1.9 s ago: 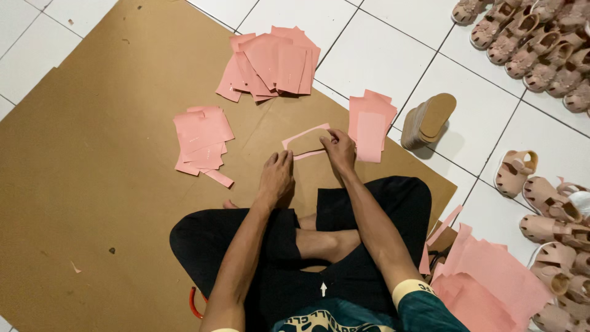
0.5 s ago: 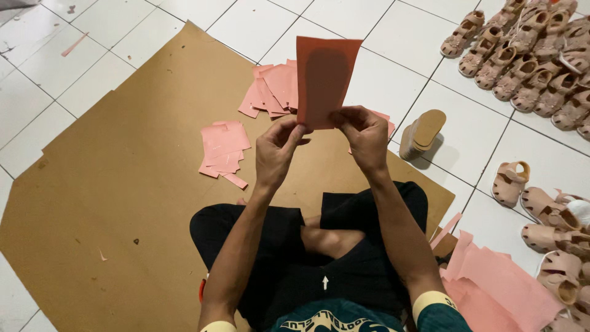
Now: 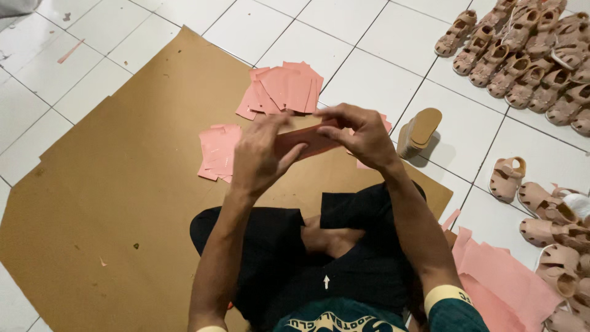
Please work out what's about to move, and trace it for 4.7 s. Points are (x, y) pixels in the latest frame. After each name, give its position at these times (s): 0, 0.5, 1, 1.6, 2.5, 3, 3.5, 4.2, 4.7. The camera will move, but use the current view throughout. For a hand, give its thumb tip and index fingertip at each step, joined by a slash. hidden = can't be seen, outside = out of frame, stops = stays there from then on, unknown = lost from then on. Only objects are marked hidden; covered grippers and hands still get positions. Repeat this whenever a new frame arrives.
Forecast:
pink rectangular sheet: (309, 141) (302, 153) (312, 147) (321, 112) (308, 106) (310, 80) (312, 86) (322, 84) (325, 92)
tan and grey insole: (302, 123) (299, 117) hidden hidden (309, 66) hidden hidden hidden hidden
left hand: (302, 146)/(287, 117) (295, 136)/(291, 118) (307, 150)/(307, 132) (283, 120)/(281, 115) (296, 142)/(298, 140) (295, 131)/(302, 123) (303, 134)/(309, 128) (312, 136)/(317, 130) (310, 121)/(309, 100)
right hand: (322, 133)/(318, 118) (312, 144)/(315, 138) (331, 120)/(327, 115) (359, 95)/(383, 77) (337, 81)/(333, 77) (336, 44)/(335, 40) (340, 49)/(338, 43) (346, 47)/(346, 45) (345, 56)/(368, 52)

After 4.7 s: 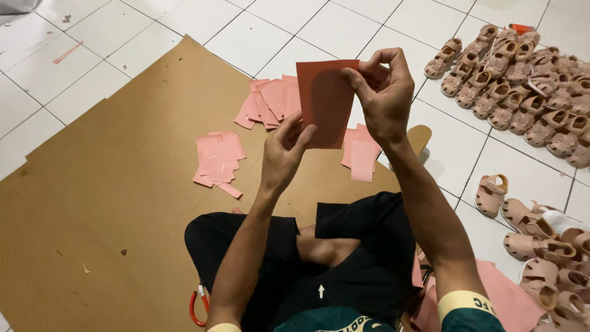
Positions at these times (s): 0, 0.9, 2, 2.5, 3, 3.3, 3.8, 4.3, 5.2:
pink rectangular sheet: (326, 103) (306, 133) (319, 141) (333, 159) (308, 129) (311, 111) (310, 96) (311, 95) (307, 105)
left hand: (311, 130)/(309, 111) (312, 130)/(308, 117) (315, 137)/(312, 121) (307, 133)/(306, 125) (299, 145)/(300, 143) (297, 147)/(301, 138) (295, 143)/(291, 139) (285, 148)/(288, 127) (299, 147)/(306, 139)
right hand: (347, 70)/(368, 68) (325, 106)/(325, 96) (335, 104)/(336, 99) (327, 118)/(337, 95) (334, 113)/(338, 107) (330, 82)/(332, 74) (323, 64)/(327, 61) (323, 62)/(324, 57) (315, 67)/(318, 60)

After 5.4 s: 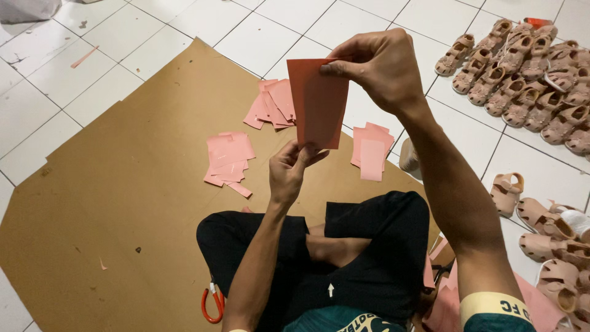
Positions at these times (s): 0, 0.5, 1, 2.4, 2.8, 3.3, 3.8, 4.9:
pink rectangular sheet: (319, 103) (319, 103) (320, 105) (313, 174) (308, 168) (312, 167) (313, 168) (314, 172)
left hand: (311, 147)/(318, 139) (309, 147)/(315, 139) (311, 149)/(316, 143) (319, 194)/(307, 181) (307, 178)/(292, 174) (311, 204)/(307, 182) (316, 207)/(310, 186) (319, 206)/(310, 183)
right hand: (326, 65)/(330, 58) (326, 66)/(328, 59) (328, 69)/(343, 50) (365, 134)/(347, 132) (324, 178)/(336, 161) (296, 187)/(307, 162) (298, 193)/(303, 170) (316, 132)/(318, 132)

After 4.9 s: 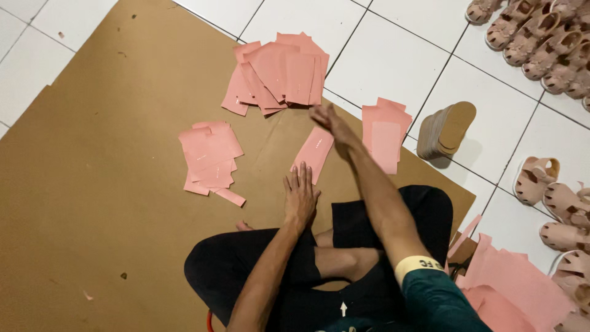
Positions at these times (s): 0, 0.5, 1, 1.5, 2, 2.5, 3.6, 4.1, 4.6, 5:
pink rectangular sheet: (313, 154) (320, 144) (323, 145) (322, 144) (324, 145) (323, 149) (330, 156) (328, 148) (327, 152) (332, 148)
left hand: (320, 191)/(309, 167) (312, 175)/(308, 155) (317, 184)/(307, 161) (325, 195)/(321, 170) (328, 198)/(322, 173) (331, 199)/(320, 173) (317, 184)/(314, 172) (316, 187)/(321, 183) (302, 191)/(318, 187) (316, 197)/(329, 190)
right hand: (314, 111)/(316, 106) (334, 166)/(338, 158) (329, 172)/(333, 150) (300, 186)/(309, 151) (308, 156)/(314, 130) (306, 123)/(312, 103) (357, 153)/(351, 146) (351, 166)/(342, 162) (346, 184)/(342, 179) (360, 176)/(354, 170)

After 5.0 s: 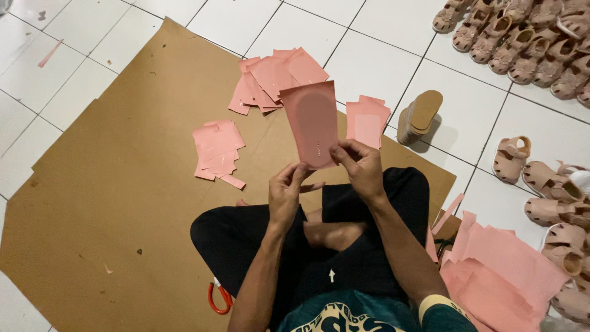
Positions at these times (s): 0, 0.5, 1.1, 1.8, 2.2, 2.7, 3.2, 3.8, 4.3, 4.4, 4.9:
pink rectangular sheet: (313, 124) (290, 81) stops
pink rectangular sheet: (367, 132) (367, 132) (364, 134) (335, 136) (312, 155) (315, 154) (318, 148) (319, 147) (315, 151) stops
left hand: (300, 166)/(313, 163) (283, 192)/(290, 192) (353, 152)/(354, 139) (327, 145)/(335, 142) (281, 171)/(275, 163) (316, 179)/(301, 156) (313, 169)/(307, 148) (311, 163)/(311, 143) (311, 183)/(308, 163) (312, 190)/(312, 168) (310, 177)/(307, 157)
right hand: (337, 146)/(333, 144) (314, 116)/(325, 116) (356, 153)/(371, 138) (361, 145)/(357, 136) (327, 154)/(337, 132) (310, 168)/(313, 145) stops

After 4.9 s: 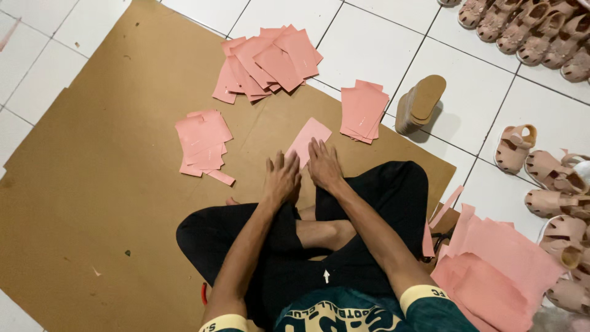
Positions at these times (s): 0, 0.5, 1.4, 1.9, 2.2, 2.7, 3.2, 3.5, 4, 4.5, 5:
pink rectangular sheet: (308, 142) (307, 143) (304, 142) (292, 143) (292, 142) (304, 139) stops
tan and grey insole: (427, 97) (427, 97) (427, 97) (426, 98) (478, 109) (381, 137) (330, 139) (325, 139) (303, 138) stops
left hand: (303, 169)/(300, 148) (305, 175)/(300, 152) (307, 182)/(297, 158) (295, 172)/(279, 158) (283, 159)/(267, 149) (285, 149)/(275, 139) (285, 144)/(280, 137) (281, 158)/(278, 142) (286, 163)/(288, 144) stops
right hand: (303, 161)/(307, 135) (303, 159)/(305, 129) (307, 130)/(321, 106) (410, 96)/(437, 90) (463, 102)/(477, 104) (381, 139)/(384, 141) (335, 135)/(335, 133) (334, 134)/(334, 131) (313, 133)/(322, 140) stops

